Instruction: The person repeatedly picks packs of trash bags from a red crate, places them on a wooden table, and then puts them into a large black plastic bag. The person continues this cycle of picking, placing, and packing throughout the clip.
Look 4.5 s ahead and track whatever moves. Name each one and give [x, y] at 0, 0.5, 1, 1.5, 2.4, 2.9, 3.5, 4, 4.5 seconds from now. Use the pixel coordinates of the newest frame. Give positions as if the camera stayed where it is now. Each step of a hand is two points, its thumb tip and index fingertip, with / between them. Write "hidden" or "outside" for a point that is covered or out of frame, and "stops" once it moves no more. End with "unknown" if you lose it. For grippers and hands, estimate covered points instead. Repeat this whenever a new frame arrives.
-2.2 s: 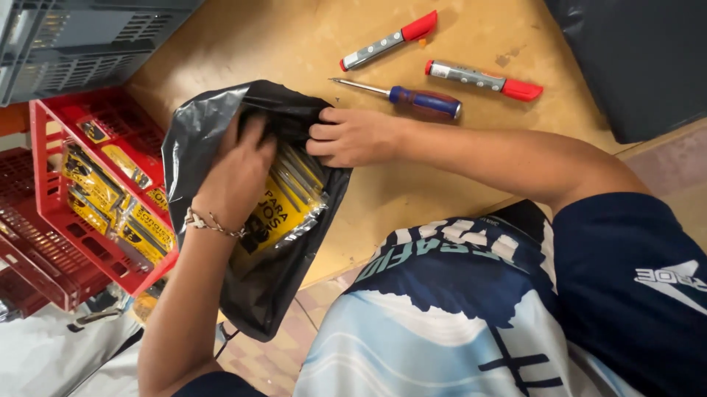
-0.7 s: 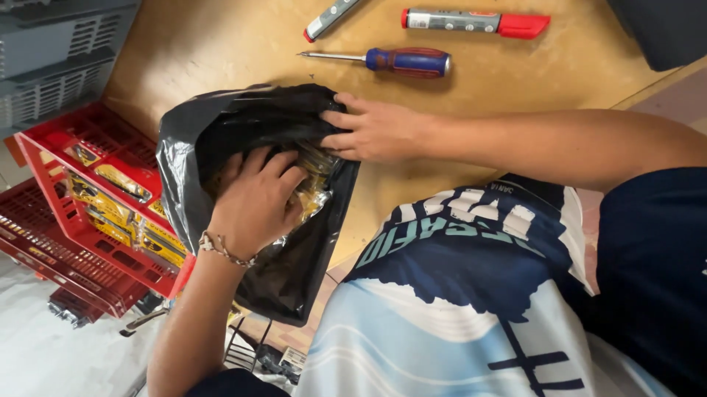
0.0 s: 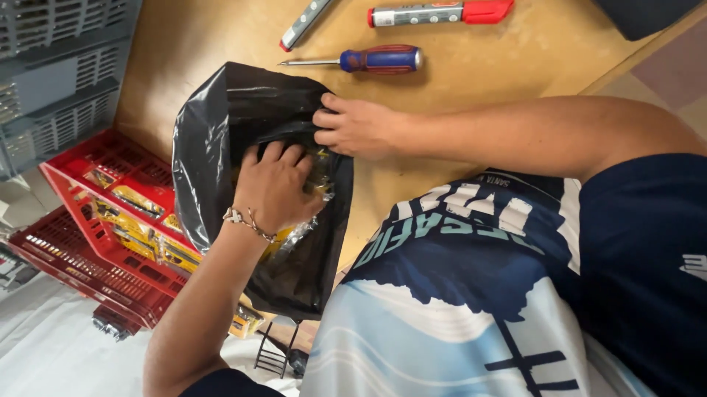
large black plastic bag: [265, 182] [268, 187] [267, 189] [261, 179] [254, 180] [258, 182] [268, 176] [243, 188] [223, 190]
bundle of yellow trash bag packs: [289, 198] [284, 201] [291, 205] [296, 199] [290, 194] [295, 194] [293, 215] hidden hidden
left hand: [322, 197]/[309, 162] [321, 199]/[323, 193] [315, 214]/[310, 199] [301, 206]/[297, 196] [288, 201]/[292, 199] [294, 208]/[301, 203] [301, 230]/[284, 187] [288, 210]/[255, 176] [205, 300]/[200, 309]
right hand: [335, 143]/[333, 141] [345, 147]/[336, 147] [332, 158]/[332, 155] [337, 150]/[332, 153] [335, 152]/[330, 154] [334, 152]/[329, 152] [324, 164]/[338, 159] [272, 221]/[284, 223] [221, 156]/[209, 130]

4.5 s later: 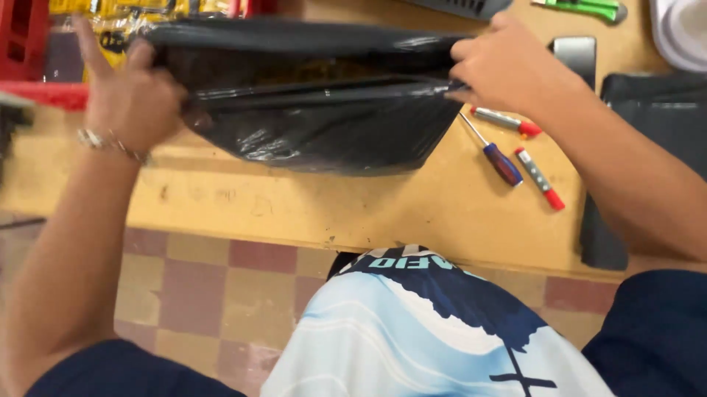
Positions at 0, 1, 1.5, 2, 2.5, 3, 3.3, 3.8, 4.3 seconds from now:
large black plastic bag: [315, 97] [365, 84] [342, 102] stops
stack of yellow trash bag packs: hidden outside outside outside outside [55, 16] [136, 167] [181, 179] [187, 178]
left hand: [205, 114]/[174, 111] [148, 116]/[162, 110] [109, 151]/[107, 143] [61, 172]/[84, 174] [55, 167]/[75, 170] [78, 142]/[76, 107] [130, 187]/[133, 188] [167, 187]/[145, 170] [174, 190]/[172, 191]
right hand: [452, 97]/[470, 85] [276, 181]/[250, 138] outside outside outside [95, 39]/[124, 42] [157, 195]/[168, 178] [217, 174]/[219, 161] [228, 179]/[228, 175]

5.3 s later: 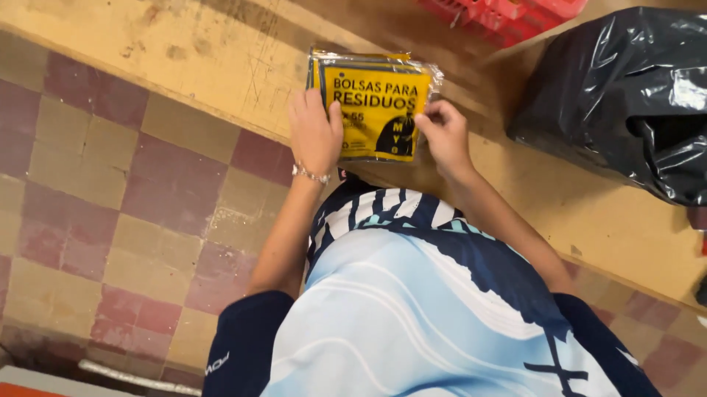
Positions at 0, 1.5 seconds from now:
stack of yellow trash bag packs: [356, 99] [337, 54]
yellow trash bag pack: [376, 112] [424, 137]
left hand: [334, 100]/[326, 97] [339, 57]/[317, 45]
right hand: [411, 118]/[417, 113] [461, 145]/[474, 144]

